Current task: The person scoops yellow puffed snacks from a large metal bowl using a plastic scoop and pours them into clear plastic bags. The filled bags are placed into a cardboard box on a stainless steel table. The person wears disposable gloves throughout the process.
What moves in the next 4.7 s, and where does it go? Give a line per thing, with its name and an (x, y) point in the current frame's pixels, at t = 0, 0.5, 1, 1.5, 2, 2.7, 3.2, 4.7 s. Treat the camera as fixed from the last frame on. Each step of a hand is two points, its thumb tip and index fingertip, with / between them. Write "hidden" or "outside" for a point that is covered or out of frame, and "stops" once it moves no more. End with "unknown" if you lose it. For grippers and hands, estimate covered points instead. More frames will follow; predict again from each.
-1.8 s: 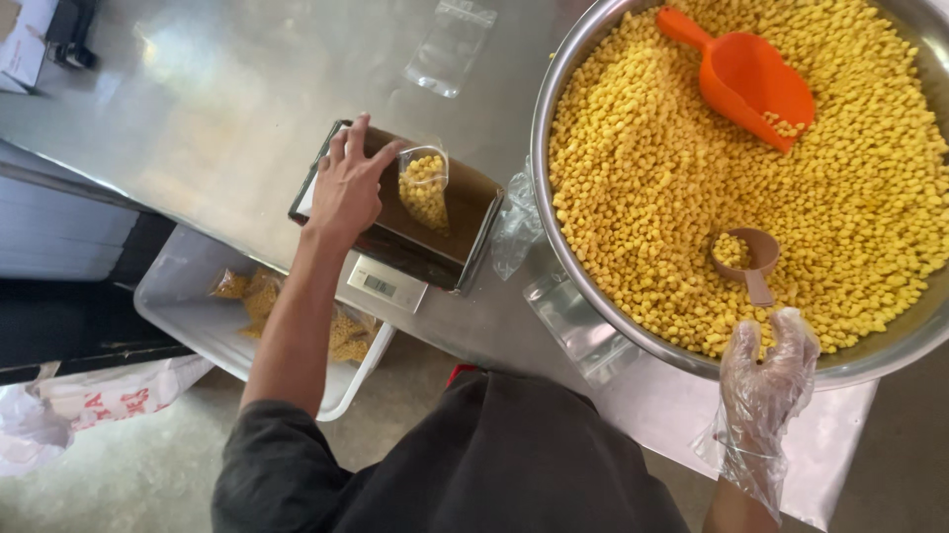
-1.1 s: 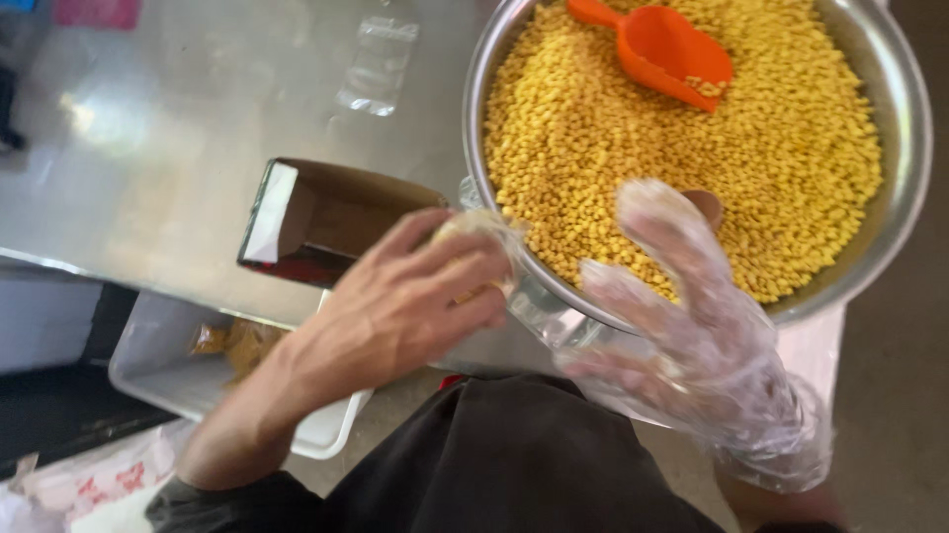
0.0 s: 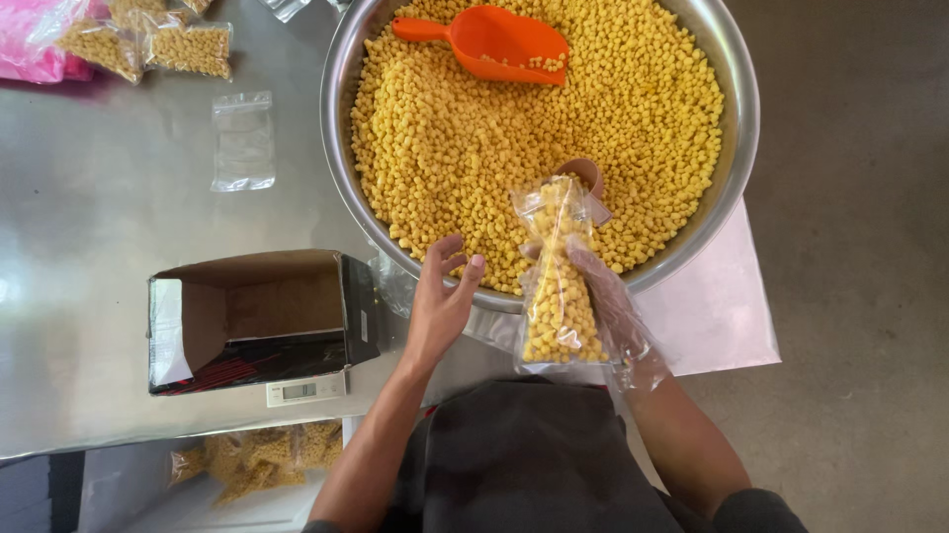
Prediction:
clear plastic bag of yellow snacks: (559, 278) (564, 260) (550, 252) (459, 265) (196, 303) (273, 293) (273, 294) (267, 281)
left hand: (480, 260)/(458, 239) (494, 265)/(473, 242) (506, 273)/(480, 241) (508, 319)/(416, 221) (224, 296)/(104, 296) (296, 273)/(209, 268) (220, 277)/(157, 281) (269, 311)/(258, 300)
right hand: (570, 243)/(531, 248) (575, 227)/(542, 229) (556, 233)/(542, 231) (462, 308)/(470, 216) (476, 301)/(489, 225) (561, 264)/(573, 243) (567, 261)/(574, 242) (544, 272)/(552, 244)

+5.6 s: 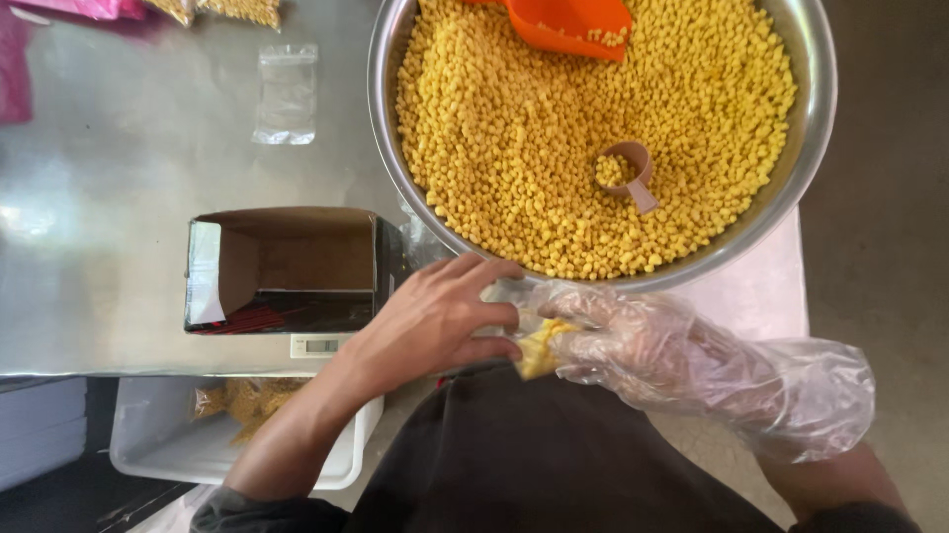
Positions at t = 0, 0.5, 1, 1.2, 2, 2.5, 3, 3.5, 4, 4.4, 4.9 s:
clear plastic bag of yellow snacks: (540, 341) (540, 337) (543, 318) (545, 314) (536, 316) (566, 322) (560, 324) (576, 303) (537, 309) (557, 307) (592, 277)
left hand: (516, 359)/(504, 331) (537, 330)/(529, 317) (538, 310)/(530, 296) (541, 305)/(533, 292) (547, 299)/(540, 289) (535, 311)/(523, 299) (555, 310)/(553, 300) (539, 290)/(527, 282) (516, 273)/(506, 272) (527, 283)/(513, 280) (542, 286)/(548, 274)
right hand: (584, 347)/(547, 317) (578, 353)/(570, 315) (582, 305)/(597, 259) (580, 300)/(587, 289) (562, 303)/(569, 290) (608, 306)/(605, 293) (586, 315)/(587, 298) (631, 269)/(628, 266) (587, 292)/(594, 287) (602, 290)/(606, 289) (660, 239)/(663, 231)

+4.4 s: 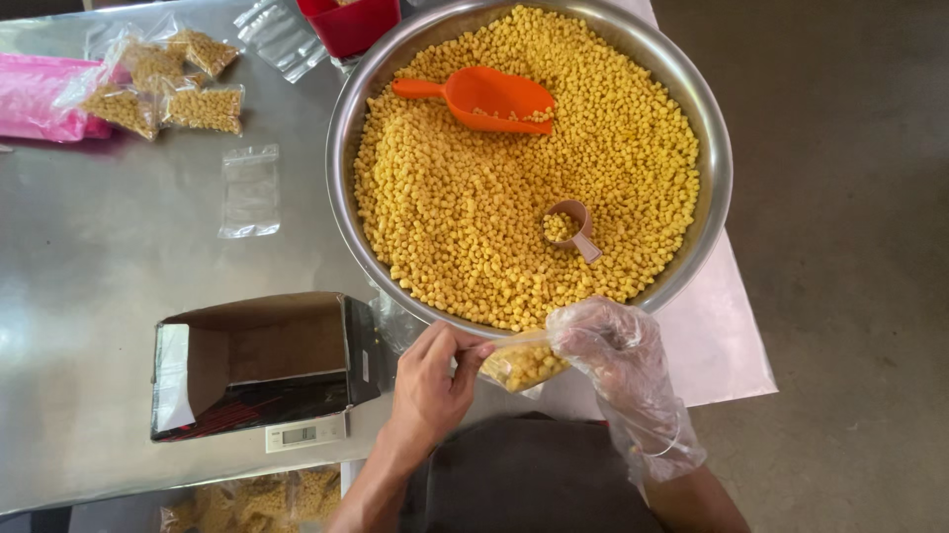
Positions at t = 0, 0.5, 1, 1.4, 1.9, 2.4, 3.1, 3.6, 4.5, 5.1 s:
clear plastic bag of yellow snacks: (522, 361) (550, 328) (526, 366) outside hidden hidden hidden hidden hidden hidden
left hand: (489, 342)/(477, 342) (506, 344)/(510, 331) (531, 397)/(511, 319) outside (510, 385)/(500, 384) (528, 346)/(521, 336) (530, 416)/(517, 418) (497, 422)/(485, 426) (529, 438)/(524, 427) (518, 468)/(539, 404)
right hand: (559, 340)/(562, 338) (601, 287)/(603, 280) (566, 301)/(565, 301) (612, 293)/(601, 303) (575, 269)/(583, 260) (583, 287)/(588, 276) (522, 396)/(524, 410) (529, 408)/(538, 404) (507, 378)/(491, 378) (511, 460)/(493, 431)

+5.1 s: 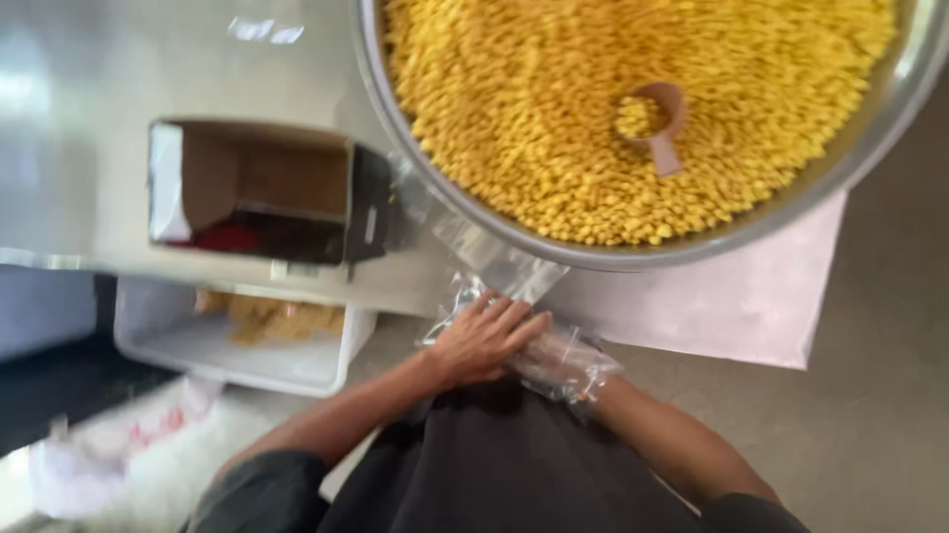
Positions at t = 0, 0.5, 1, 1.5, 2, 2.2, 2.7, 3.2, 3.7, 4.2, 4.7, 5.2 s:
clear plastic bag of yellow snacks: (472, 308) (477, 336) (494, 319) (538, 170) (629, 73) (632, 62) (589, 55) (623, 70) (650, 38) (662, 12) (540, 65) (606, 93)
small brown measuring scoop: (651, 116) (651, 116) (651, 116) (686, 76) outside outside (659, 44) outside outside outside (660, 64) (778, 5)
left hand: (501, 367)/(542, 317) (549, 382)/(564, 322) (510, 343)/(489, 275) (569, 201)/(531, 100) (663, 111)/(613, 5) (665, 95)/outside (610, 104)/outside (647, 101)/outside (668, 79)/outside (680, 54)/outside (593, 93)/outside (626, 133)/(590, 19)
right hand: (499, 354)/(489, 322) (548, 374)/(521, 354) (679, 129)/(674, 138) (707, 113)/(695, 145) (747, 77)/(770, 35) (751, 57)/(757, 31) (679, 69)/(675, 50) outside (785, 39)/(801, 23) outside (640, 102)/(645, 110) (836, 52)/(811, 79)

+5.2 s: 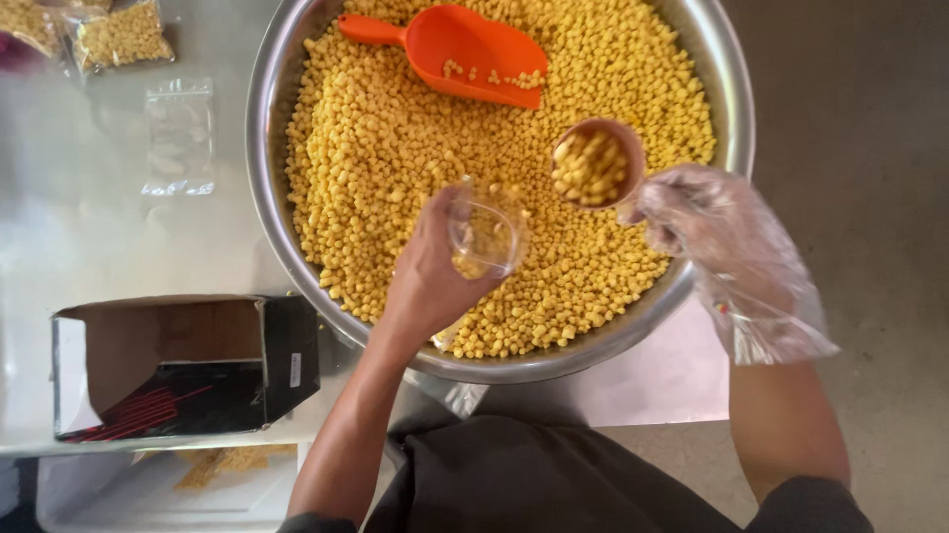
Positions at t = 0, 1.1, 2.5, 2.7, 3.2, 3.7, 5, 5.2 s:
clear plastic bag of yellow snacks: (480, 240) (438, 237) (442, 228) (470, 225) (439, 244) (170, 363) (185, 329) (185, 329)
small brown measuring scoop: (596, 164) (557, 196) (520, 209) (595, 151) (606, 172) (550, 206) stops
left hand: (506, 269)/(452, 184) (486, 246)/(405, 188) (477, 245)/(402, 185) (494, 250)/(431, 183) (491, 255)/(402, 199) (176, 355)/(82, 351) (81, 358)/(95, 361) (40, 396)/(54, 390)
right hand: (645, 203)/(636, 221) (550, 232)/(555, 231) (545, 241)/(542, 249) (638, 202)/(626, 205) (617, 226)/(615, 228) (553, 249)/(577, 230) (517, 313)/(535, 303) (522, 315)/(536, 303)

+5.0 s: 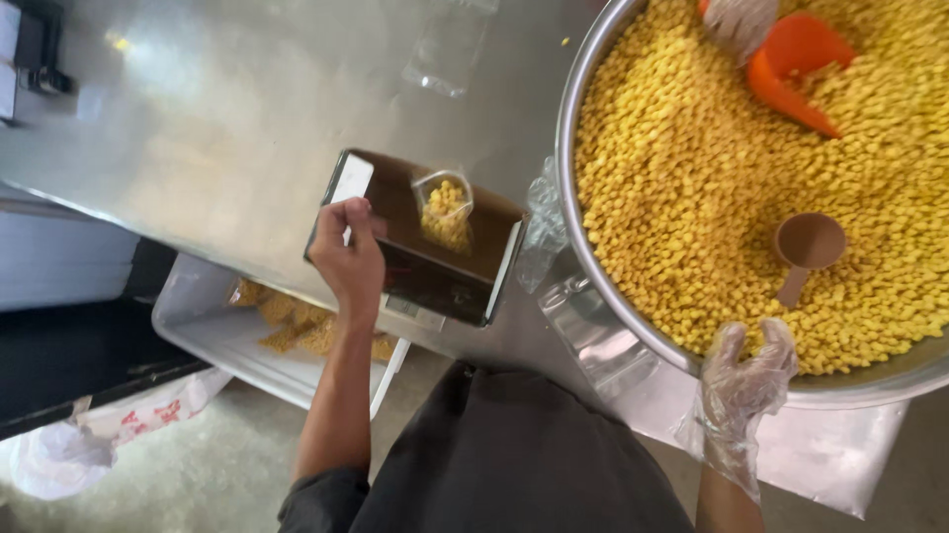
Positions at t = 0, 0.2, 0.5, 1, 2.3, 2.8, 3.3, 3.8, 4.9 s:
clear plastic bag of yellow snacks: (445, 210) (445, 210) (445, 210) (445, 210) (680, 330) (661, 286) (425, 220) (433, 209) (446, 213)
left hand: (365, 198)/(360, 205) (333, 215)/(337, 215) (354, 219)/(352, 216) (413, 226)/(423, 183) (679, 269)/(654, 230) (738, 348)/(670, 202) (468, 222)/(364, 142) (456, 207)/(387, 154) (281, 273)/(291, 268)
right hand: (735, 328)/(763, 327) (738, 332)/(764, 327) (737, 333)/(762, 328) (736, 332)/(760, 329) (754, 329)/(699, 298) (679, 318)/(698, 253) (585, 326)/(634, 218) (707, 322)/(743, 305) (719, 314)/(749, 300)

